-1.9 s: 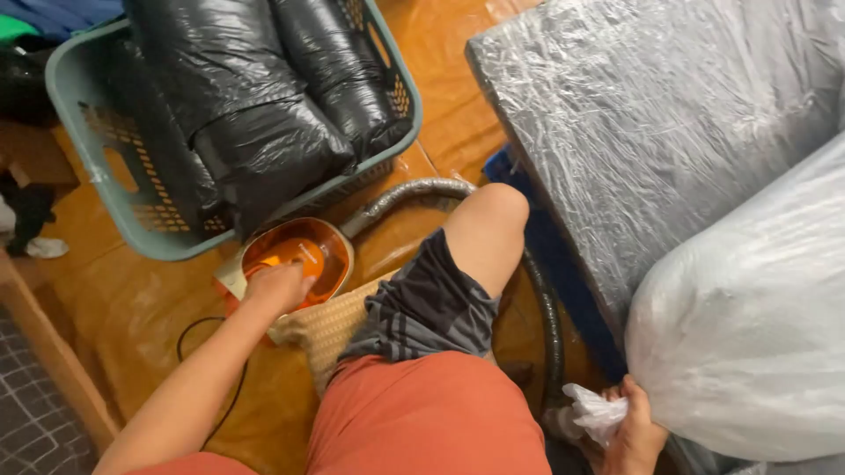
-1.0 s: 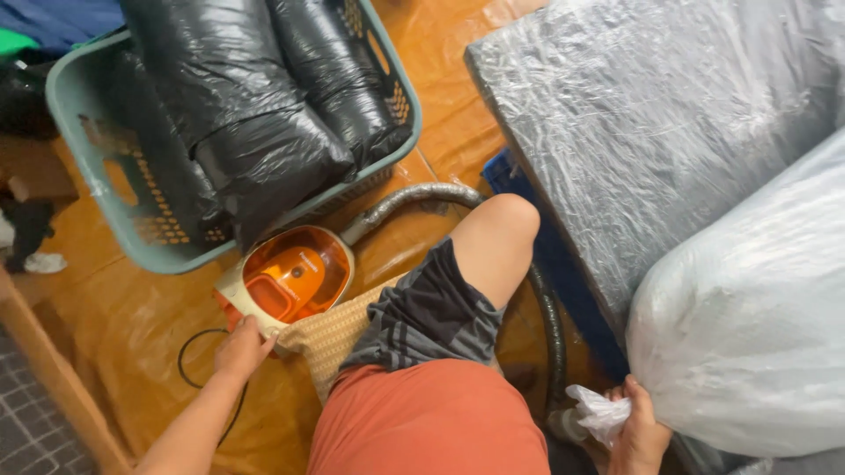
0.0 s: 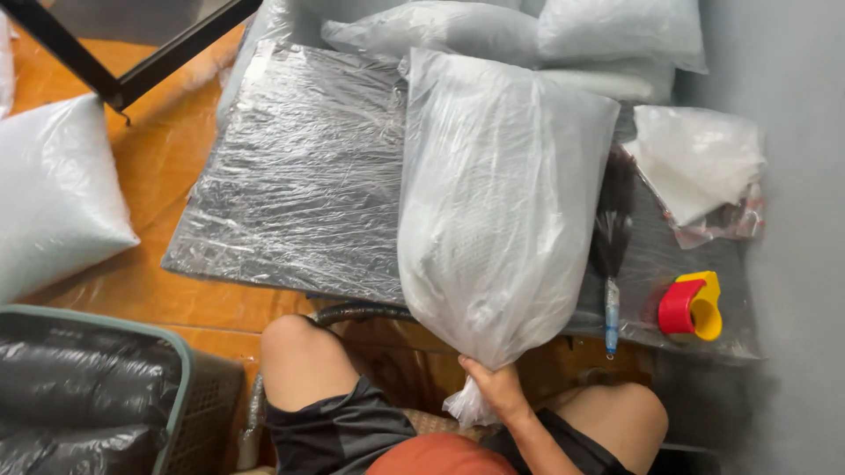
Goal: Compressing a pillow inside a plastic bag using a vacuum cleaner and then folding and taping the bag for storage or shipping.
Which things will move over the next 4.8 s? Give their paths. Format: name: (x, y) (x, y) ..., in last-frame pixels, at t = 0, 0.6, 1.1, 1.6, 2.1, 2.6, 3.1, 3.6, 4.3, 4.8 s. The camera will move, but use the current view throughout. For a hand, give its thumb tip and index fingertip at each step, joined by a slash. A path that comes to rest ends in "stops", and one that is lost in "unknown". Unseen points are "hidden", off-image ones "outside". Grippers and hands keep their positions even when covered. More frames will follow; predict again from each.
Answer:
right hand: (466, 363)/(471, 346) (465, 362)/(468, 344) (461, 364)/(465, 351) (463, 364)/(462, 363) (464, 363)/(464, 360) stops

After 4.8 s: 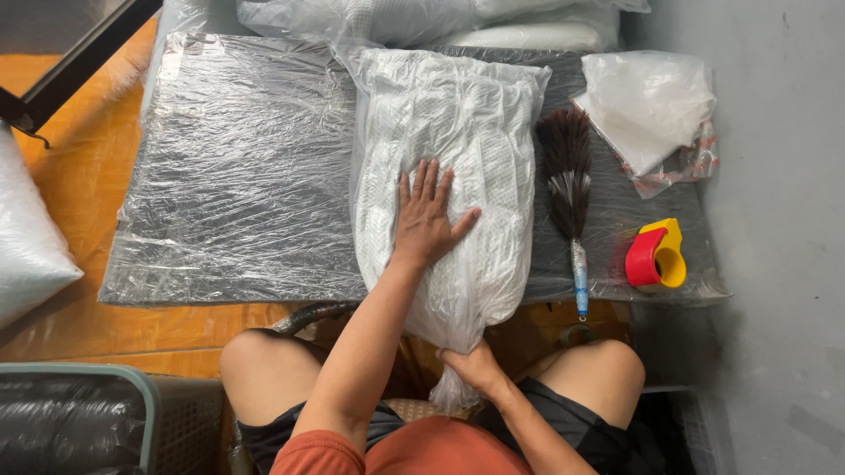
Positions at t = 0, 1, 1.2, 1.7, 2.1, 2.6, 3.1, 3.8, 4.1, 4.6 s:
left hand: (477, 212)/(447, 169) (513, 145)/(479, 103) (508, 148)/(477, 111) (502, 150)/(471, 119) (499, 152)/(468, 120) (492, 151)/(464, 121) (491, 149)/(461, 119) stops
right hand: (445, 355)/(447, 342) (439, 357)/(440, 342) (437, 363)/(438, 348) (434, 368)/(435, 351) (435, 367)/(434, 352) (440, 367)/(441, 358) (442, 362)/(444, 355) (445, 363)/(447, 352) (446, 363)/(448, 353) (453, 366)/(455, 350)

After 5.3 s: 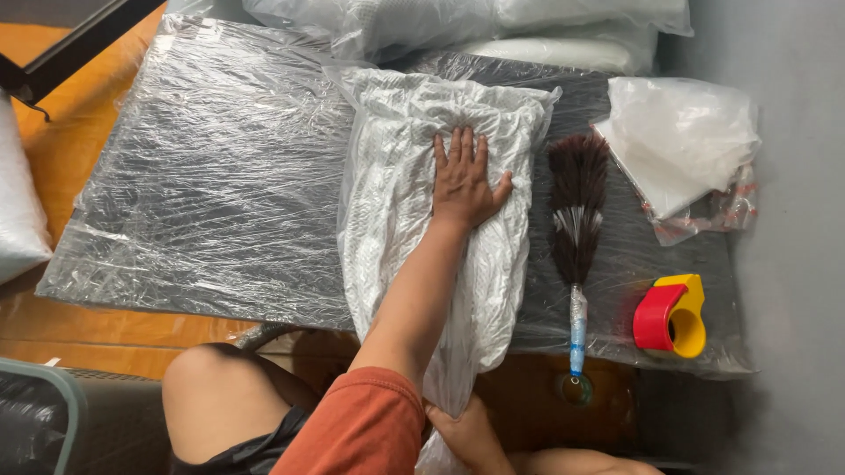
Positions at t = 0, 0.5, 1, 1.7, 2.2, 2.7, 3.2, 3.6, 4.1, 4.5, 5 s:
white pillow in clear plastic bag: (442, 218) (442, 214) (439, 220) (439, 223) (438, 221) (429, 220) (431, 204) (436, 208) (426, 212) (428, 234) (395, 242)
left hand: (508, 174)/(478, 136) (507, 172)/(478, 134) (475, 132)/(435, 90) (470, 132)/(423, 97) (467, 131)/(428, 98) (489, 149)/(486, 117) (507, 164)/(488, 121) (546, 304)/(524, 249) (549, 303)/(528, 233) (381, 261)/(334, 230) (341, 264)/(308, 233)
right hand: (432, 409)/(436, 393) (433, 408)/(437, 391) (433, 408)/(436, 386) (428, 420)/(434, 404) (428, 419)/(437, 403) (423, 411)/(427, 398) (424, 397)/(426, 386) (421, 395)/(431, 374) (416, 395)/(435, 385) (419, 406)/(438, 379) (407, 401)/(416, 379)

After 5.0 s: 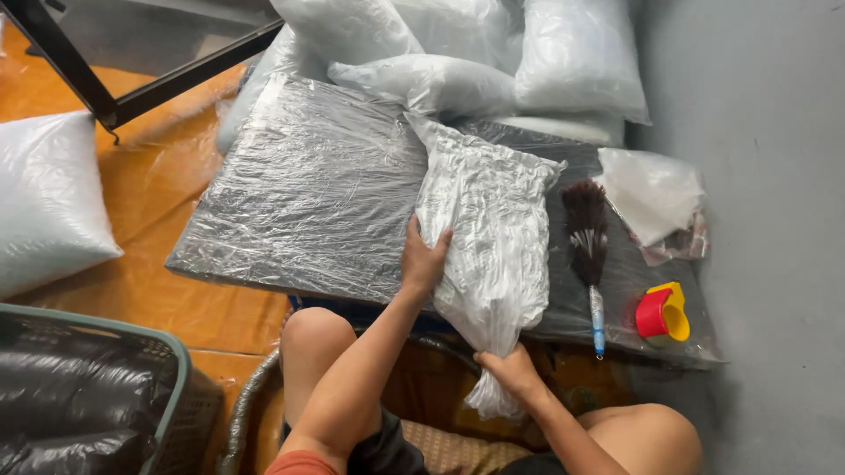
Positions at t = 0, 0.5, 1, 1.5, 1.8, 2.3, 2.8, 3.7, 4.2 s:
left hand: (451, 236)/(418, 219) (488, 243)/(458, 205) (497, 238)/(475, 207) stops
right hand: (484, 359)/(485, 348) (487, 380)/(487, 370) (484, 391)/(484, 386) stops

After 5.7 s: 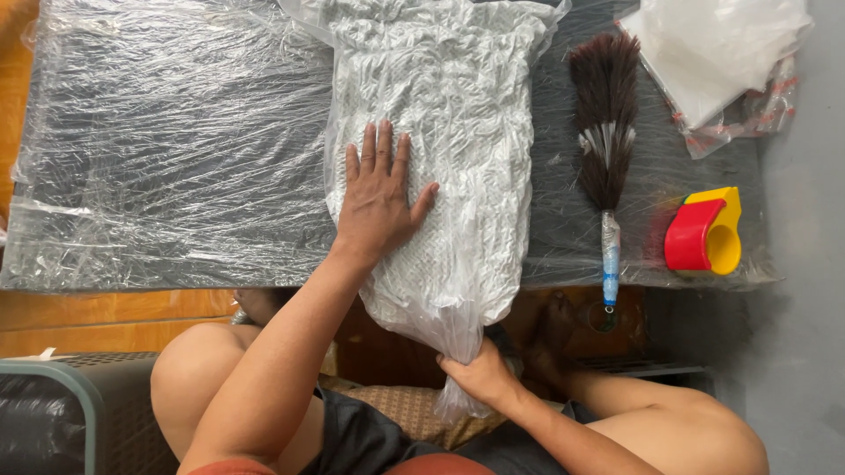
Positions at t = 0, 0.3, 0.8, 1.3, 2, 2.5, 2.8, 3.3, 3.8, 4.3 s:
white pillow in clear plastic bag: (433, 164) (432, 164) (439, 163) (441, 167) (448, 167) (453, 162) (428, 144) (440, 190) (432, 217) (430, 188)
left hand: (434, 185)/(400, 135) (434, 186)/(399, 134) (386, 173)/(318, 145) (386, 181)/(327, 149) (485, 34)/(468, 16) outside/(442, 23) unknown
right hand: (446, 361)/(448, 346) (446, 361)/(448, 347) (447, 360)/(450, 347) (447, 356)/(453, 334) (445, 355)/(444, 342) (444, 360)/(442, 350) (445, 365)/(444, 356) (445, 374)/(439, 362) (443, 373)/(444, 363) (444, 364)/(445, 350)

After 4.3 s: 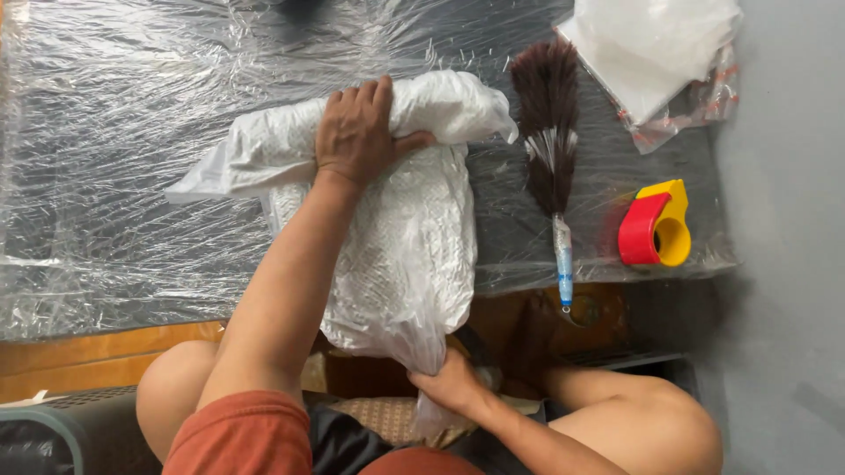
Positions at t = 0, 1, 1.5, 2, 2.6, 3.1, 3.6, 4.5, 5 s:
white pillow in clear plastic bag: (380, 205) (381, 210) (377, 199) (371, 206) (378, 211) (375, 194) (377, 206) (385, 224) (396, 215)
left hand: (438, 138)/(381, 75) (463, 144)/(437, 84) (478, 95)/(435, 78) (249, 58)/(238, 99) (379, 163)/(313, 76) (343, 135)/(298, 83) unknown
right hand: (416, 375)/(418, 359) (414, 376)/(411, 360) (418, 372)/(417, 360) (419, 378)/(419, 357) (422, 375)/(424, 356) (428, 376)/(431, 361) (429, 377)/(430, 356) (413, 395)/(422, 361) (422, 367)/(426, 357)

